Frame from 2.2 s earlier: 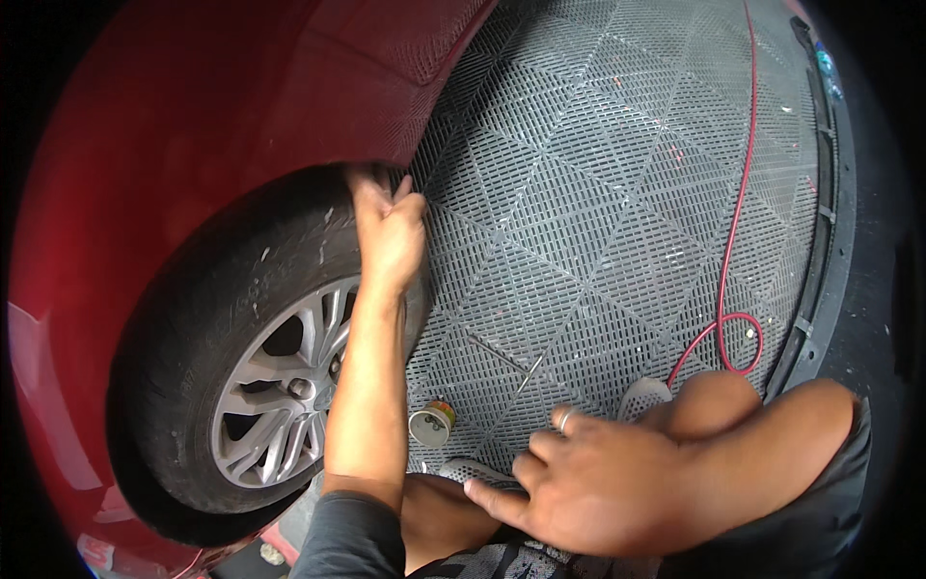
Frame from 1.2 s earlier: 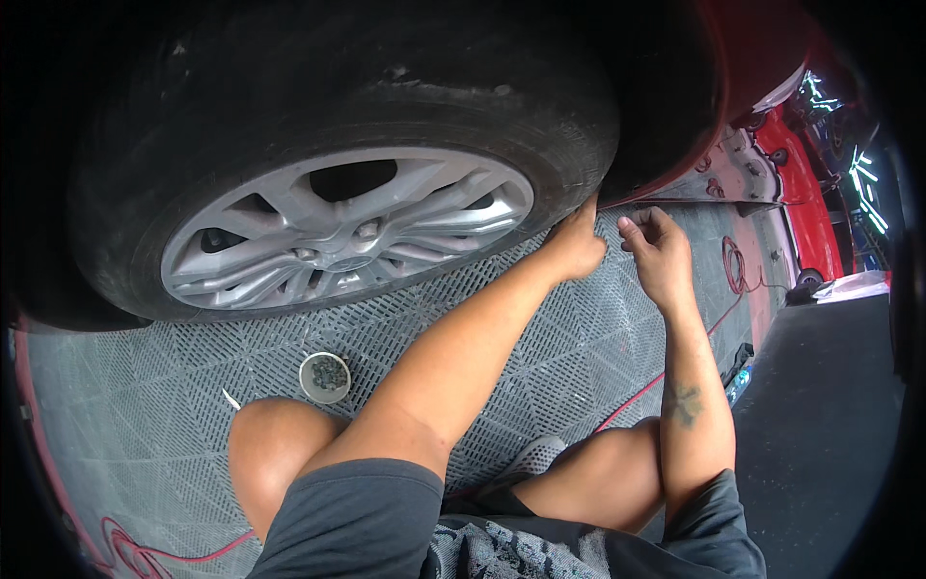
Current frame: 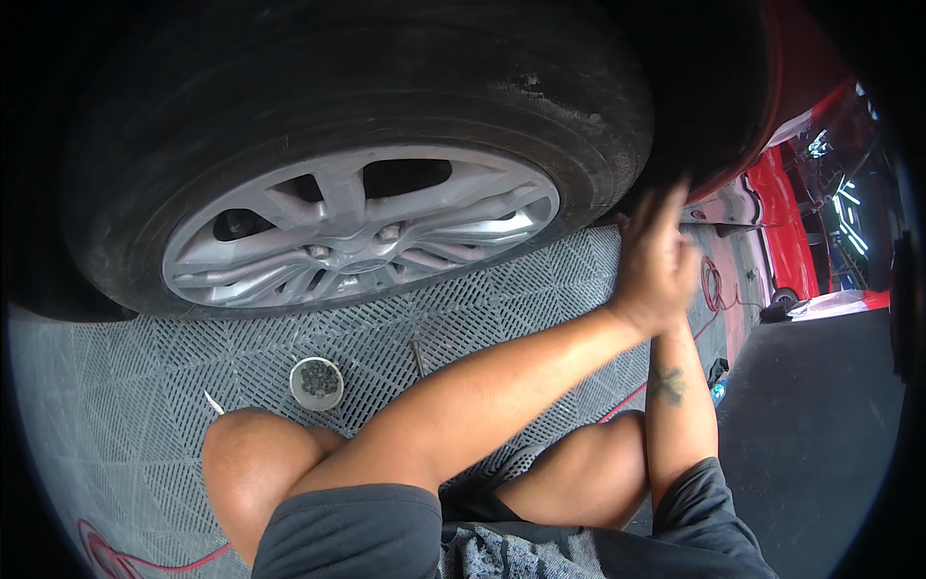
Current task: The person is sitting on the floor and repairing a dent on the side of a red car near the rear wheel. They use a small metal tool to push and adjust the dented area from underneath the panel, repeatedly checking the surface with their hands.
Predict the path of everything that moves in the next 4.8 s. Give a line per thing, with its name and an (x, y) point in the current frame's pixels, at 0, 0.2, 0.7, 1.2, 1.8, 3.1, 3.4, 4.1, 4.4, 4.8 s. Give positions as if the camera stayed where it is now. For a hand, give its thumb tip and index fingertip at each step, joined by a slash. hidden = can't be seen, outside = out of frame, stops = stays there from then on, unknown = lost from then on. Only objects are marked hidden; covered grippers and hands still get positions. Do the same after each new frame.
small paper cup of fasteners: (317, 384) (317, 384) (317, 384) (317, 384) (317, 384) (317, 384) (324, 382) (342, 378) (467, 331) (499, 338)
left hand: (683, 232)/(676, 178) (751, 193)/(751, 150) (744, 184)/(747, 151) (755, 181)/(715, 130) (797, 249)/(732, 163) unknown
right hand: (630, 220)/(640, 238) (628, 216)/(638, 232) (627, 216)/(636, 233) (632, 220)/(642, 235) (629, 227)/(633, 248) (618, 242)/(627, 254) (545, 285)/(554, 281) (360, 389)/(339, 380) (462, 352)/(453, 335) (487, 327)/(480, 313)

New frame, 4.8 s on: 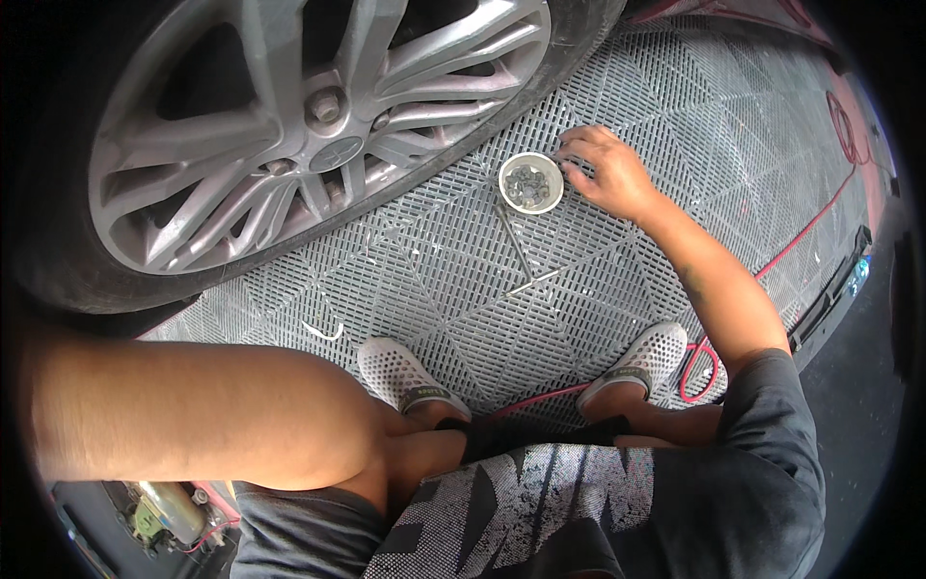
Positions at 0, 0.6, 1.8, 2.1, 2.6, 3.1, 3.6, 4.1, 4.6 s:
small dark plastic push clip: hidden hidden (716, 90) (734, 99) (723, 115) (716, 83) (710, 122) (704, 128) (629, 90)
right hand: (575, 173)/(561, 158) (539, 173)/(539, 162) (738, 92)/(710, 77) (754, 115)/(727, 92) (742, 117)/(717, 100) (733, 101)/(714, 80) (721, 137)/(715, 114) (713, 135)/(708, 119) (699, 42)/outside

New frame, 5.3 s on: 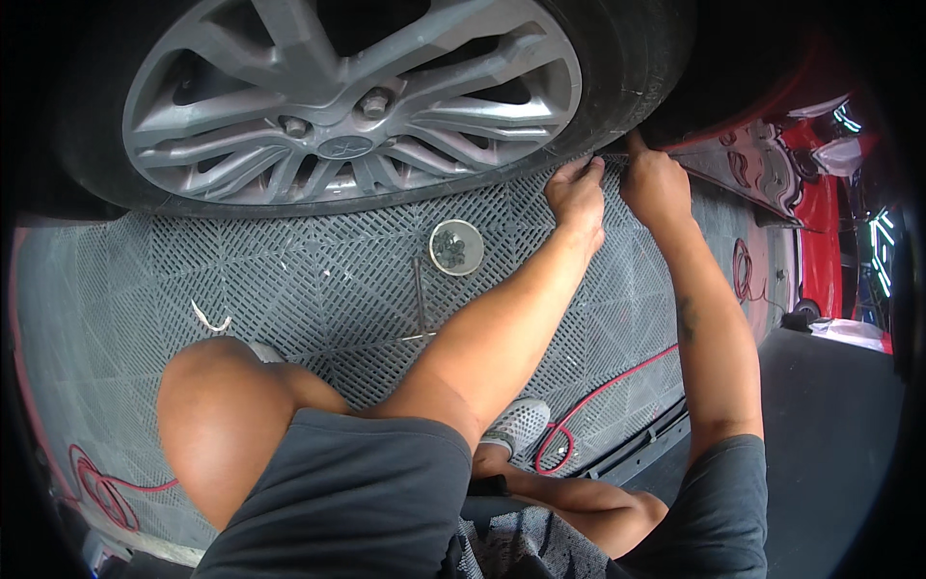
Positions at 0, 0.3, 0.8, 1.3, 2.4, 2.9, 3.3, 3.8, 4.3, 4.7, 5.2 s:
left hand: (599, 158)/(596, 151) (604, 144)/(602, 135) (602, 139)/(601, 132) (600, 132)/(596, 124) (597, 132)/(600, 126) (601, 137)/(599, 128) (602, 135)/(594, 126) (598, 140)/(594, 136) (595, 163)/(587, 157) (585, 182)/(578, 175) (595, 182)/(595, 167)
right hand: (633, 167)/(627, 123) (630, 171)/(621, 130) (629, 170)/(619, 125) (625, 164)/(617, 127) (621, 167)/(617, 126) (620, 167)/(616, 129) (625, 164)/(618, 128) (632, 221)/(633, 176) (603, 180)/(591, 179) (598, 186)/(586, 175) (607, 182)/(596, 174)

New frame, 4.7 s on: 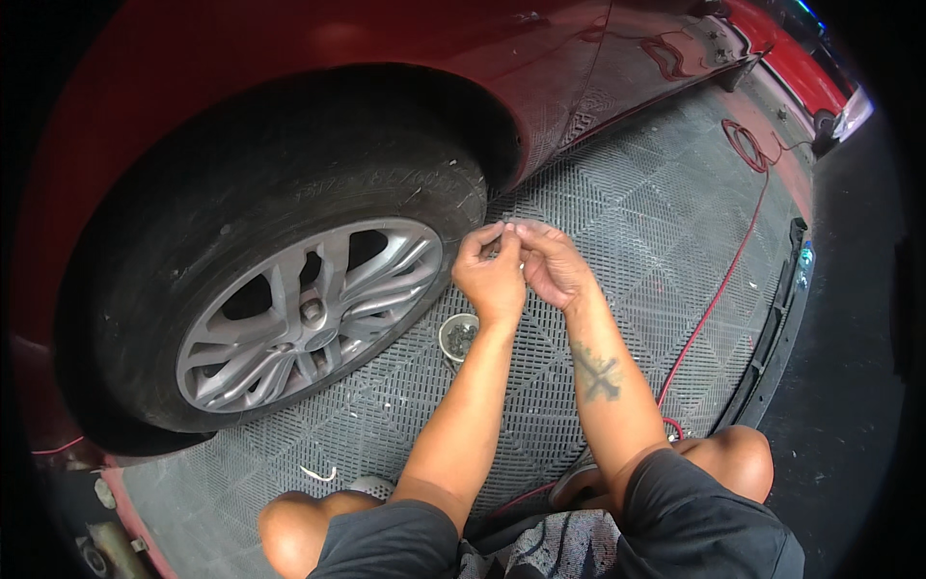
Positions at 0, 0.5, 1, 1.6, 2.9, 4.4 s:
small dark plastic push clip: (509, 223) (508, 218) (514, 201) (525, 209) hidden hidden
left hand: (510, 229)/(503, 227) (508, 230)/(498, 219) (513, 221)/(505, 203) (520, 208)/(519, 196) unknown
right hand: (520, 226)/(507, 223) (518, 221)/(507, 221) (522, 209)/(520, 200) (527, 218)/(522, 203) (520, 159)/(513, 160) (521, 159)/(514, 157)

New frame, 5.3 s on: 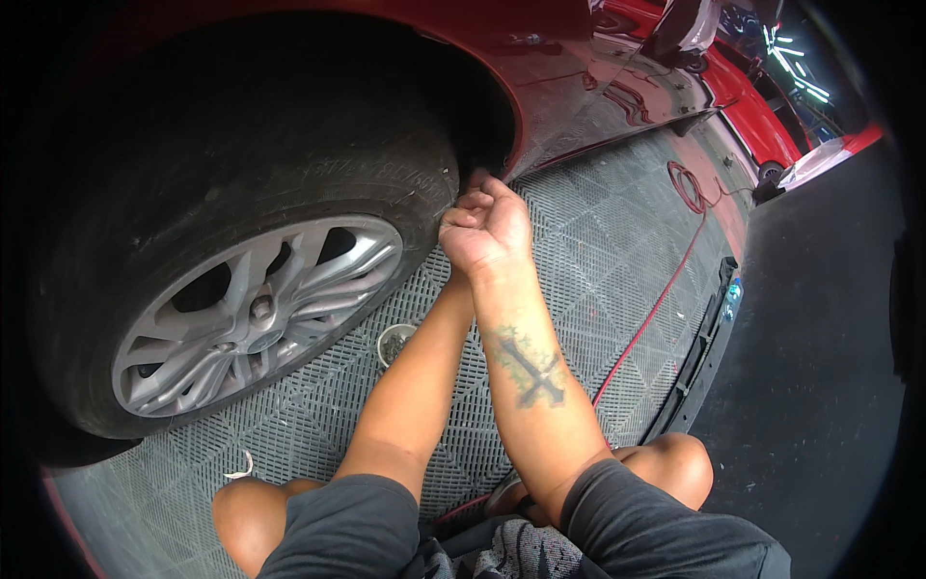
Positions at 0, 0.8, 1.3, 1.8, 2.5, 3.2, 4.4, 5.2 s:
small dark plastic push clip: hidden hidden (544, 221) (535, 230) (553, 245) (544, 247) (499, 193) hidden
left hand: (515, 205)/(508, 181) (507, 213)/(498, 187) (524, 230)/(531, 208) (527, 243)/(528, 219) (539, 250)/(540, 233) (534, 245)/(530, 254) (493, 193)/(498, 187) (487, 172)/(488, 169)
right hand: (486, 175)/(484, 173) (494, 184)/(489, 186) (549, 232)/(539, 219) (539, 250)/(539, 210) (559, 248)/(559, 238) (552, 238)/(563, 259) (530, 184)/(525, 186) (556, 233)/(555, 205)

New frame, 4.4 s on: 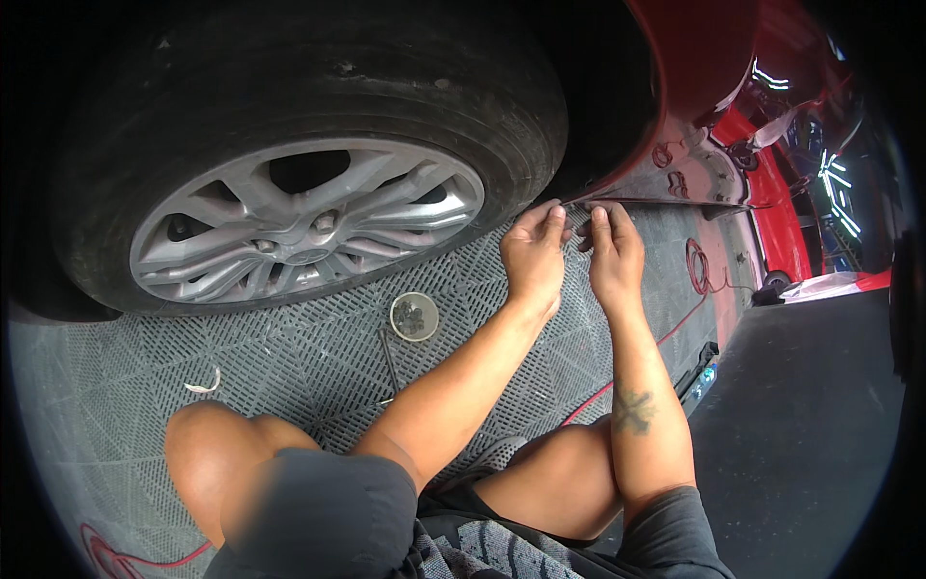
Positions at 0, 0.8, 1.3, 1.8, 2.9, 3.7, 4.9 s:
left hand: (561, 208)/(564, 204) (558, 188)/(559, 185) (562, 192)/(565, 190) (563, 192)/(566, 190) (574, 227)/(563, 188) (538, 235)/(510, 197) (401, 303)/(398, 297)
right hand: (595, 212)/(588, 213) (598, 261)/(604, 238) (594, 252)/(597, 222) (579, 233)/(576, 192) (598, 363)/(611, 315) (564, 365)/(561, 322) (565, 375)/(557, 330)

